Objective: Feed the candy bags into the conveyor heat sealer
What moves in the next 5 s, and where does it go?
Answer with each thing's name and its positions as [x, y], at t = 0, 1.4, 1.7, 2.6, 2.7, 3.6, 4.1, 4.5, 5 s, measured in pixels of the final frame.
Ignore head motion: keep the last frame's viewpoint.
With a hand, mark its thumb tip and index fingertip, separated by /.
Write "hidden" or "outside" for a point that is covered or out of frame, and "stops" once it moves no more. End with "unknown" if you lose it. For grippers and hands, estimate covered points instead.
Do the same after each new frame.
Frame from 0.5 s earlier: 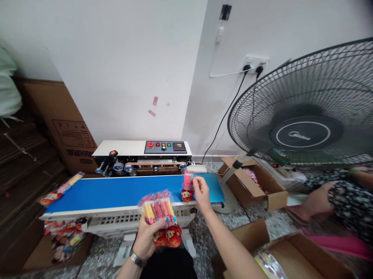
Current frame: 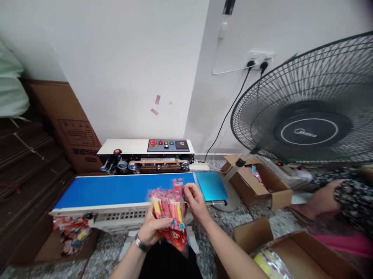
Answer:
bunch of candy bags: [169, 217] [164, 218] [164, 213] [161, 211] [162, 209] [160, 210] [163, 209] [157, 211] [160, 209]
pink candy bag: [178, 191] [199, 179] [183, 181] [112, 183] [112, 183] hidden hidden hidden hidden
pink and yellow candy bag: hidden hidden hidden [189, 180] [182, 181] [113, 185] [113, 185] hidden hidden
pink candy bag: hidden hidden hidden hidden hidden [198, 180] [163, 178] stops
pink and yellow candy bag: hidden hidden hidden hidden hidden hidden hidden [196, 183] [179, 181]
left hand: [173, 220]/[170, 204] [167, 216]/[162, 202] [169, 211]/[164, 201] [167, 208]/[162, 198] [168, 207]/[163, 198] [165, 208]/[159, 196] [169, 208]/[164, 195] [164, 207]/[158, 196] [166, 206]/[161, 199]
right hand: [186, 189]/[184, 188] [199, 174]/[199, 172] [185, 176]/[185, 172] [194, 172]/[193, 172] [185, 175]/[184, 173] [201, 170]/[198, 172] [174, 196]/[173, 194] [200, 175]/[199, 177] [182, 179]/[179, 175]

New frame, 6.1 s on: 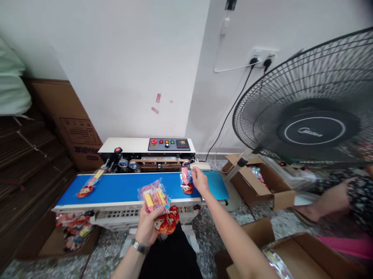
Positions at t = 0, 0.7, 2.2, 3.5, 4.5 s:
pink candy bag: [186, 180] [133, 183] hidden hidden hidden
yellow candy bag: hidden [200, 181] [96, 182] hidden hidden
pink and yellow candy bag: hidden hidden [182, 180] [74, 185] hidden
left hand: [164, 206]/[158, 196] [164, 206]/[158, 195] [165, 203]/[162, 195] [166, 201]/[163, 194] [161, 196]/[163, 193]
right hand: [193, 172]/[192, 169] [204, 174]/[202, 174] [185, 174]/[184, 170] [167, 208]/[167, 198] [175, 189]/[174, 180]

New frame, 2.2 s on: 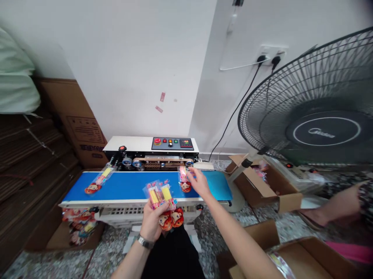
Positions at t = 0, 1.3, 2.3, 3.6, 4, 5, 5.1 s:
pink and yellow candy bag: [184, 179] [79, 182] hidden hidden hidden hidden hidden
red cartoon candy bag: hidden hidden [176, 178] [58, 188] hidden hidden hidden
red cartoon candy bag: hidden hidden [165, 207] hidden [198, 179] hidden hidden
left hand: [168, 202]/[165, 194] [168, 200]/[165, 192] [163, 195]/[166, 192] [159, 219]/[163, 214] [162, 218]/[166, 212] [170, 222]/[171, 216] [168, 222]/[169, 215]
right hand: [187, 173]/[186, 169] [170, 207]/[169, 197] [177, 188]/[176, 179] unknown

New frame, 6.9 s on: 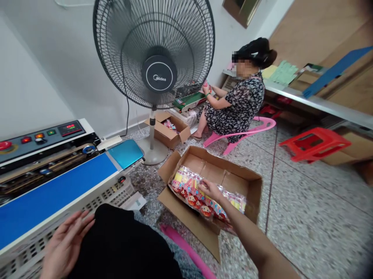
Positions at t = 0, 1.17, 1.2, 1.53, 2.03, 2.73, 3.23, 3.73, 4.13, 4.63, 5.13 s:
bunch of candy bags: [199, 198] [90, 217] [87, 218] [72, 212] [55, 216] [54, 213] [53, 217] [54, 212] [55, 213] [54, 216] [55, 211]
yellow candy bag: hidden hidden hidden hidden [93, 176] [88, 170] outside outside outside hidden hidden
yellow candy bag: hidden hidden hidden hidden hidden hidden [95, 170] [88, 169] [13, 199] stops
pink and yellow candy bag: hidden hidden hidden hidden hidden hidden hidden hidden [72, 190] [111, 160] [76, 175]
left hand: [82, 218]/[83, 212] [90, 217]/[89, 200] [90, 216]/[88, 201] [69, 213]/[64, 203] [56, 211]/[53, 203] [54, 210]/[49, 202] [56, 210]/[50, 204] [54, 209]/[45, 204] [57, 206]/[52, 198] [55, 210]/[52, 206] [54, 208]/[48, 203]
right hand: [199, 185]/[200, 186] [64, 207]/[63, 198] [62, 206]/[59, 196] [78, 199]/[79, 188] [87, 171]/[92, 168] [86, 161]/[87, 155] [94, 155]/[97, 158] [89, 156]/[89, 153] [73, 175]/[75, 177] [111, 150]/[112, 150] [79, 166]/[77, 162]

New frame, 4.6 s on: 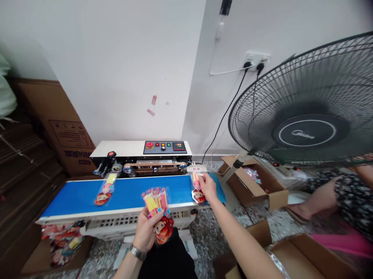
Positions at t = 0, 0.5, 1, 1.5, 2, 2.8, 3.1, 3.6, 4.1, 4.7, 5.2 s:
pink and yellow candy bag: [198, 187] [175, 185] [134, 186] [134, 186] hidden hidden hidden hidden hidden hidden hidden
pink candy bag: hidden hidden [188, 189] [175, 200] [185, 193] [156, 180] [156, 180] [156, 180] hidden hidden hidden
yellow candy bag: hidden hidden hidden hidden hidden hidden hidden hidden hidden [193, 185] [171, 183]
left hand: [162, 211]/[159, 203] [164, 209]/[158, 199] [162, 209]/[157, 199] [167, 210]/[165, 202] [163, 210]/[160, 202] [166, 209]/[161, 199] [166, 211]/[164, 200] [166, 213]/[164, 201] [166, 207]/[163, 199] [163, 207]/[161, 202] [164, 204]/[160, 196]
right hand: [200, 176]/[198, 176] [180, 181]/[178, 175] [192, 178]/[189, 180] [180, 193]/[176, 192] [189, 184]/[187, 183] [171, 197]/[170, 184] [171, 196]/[169, 190] [170, 198]/[166, 191] [176, 191]/[176, 187] [195, 178]/[195, 177] [176, 184]/[174, 178]

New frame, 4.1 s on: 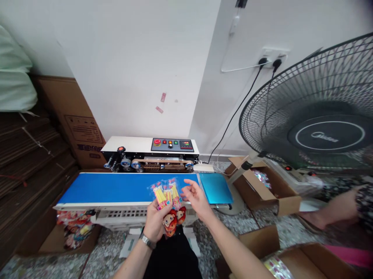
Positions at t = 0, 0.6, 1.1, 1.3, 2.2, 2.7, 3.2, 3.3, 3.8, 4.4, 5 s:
yellow candy bag: hidden [201, 184] [179, 180] [166, 177] [166, 177] hidden hidden hidden hidden hidden hidden
yellow candy bag: hidden hidden hidden [177, 198] [75, 184] [75, 184] [75, 184] [75, 184] hidden hidden hidden
yellow candy bag: hidden hidden hidden hidden [173, 214] [172, 218] [187, 196] [198, 186] [187, 182] [151, 187] hidden
left hand: [173, 203]/[171, 195] [171, 203]/[168, 197] [171, 200]/[167, 191] [173, 200]/[169, 192] [175, 203]/[177, 203] [177, 206]/[177, 210] [174, 200]/[174, 190] [173, 204]/[172, 194] [174, 219]/[174, 211] [179, 227]/[177, 219] [179, 228]/[176, 217]
right hand: [184, 189]/[183, 184] [202, 177]/[202, 176] [183, 182]/[182, 175] [180, 192]/[179, 190] [175, 197]/[169, 188] [176, 201]/[170, 196] [189, 190]/[189, 189] [198, 181]/[198, 181] [195, 177]/[197, 171] outside [277, 276]/[286, 271]

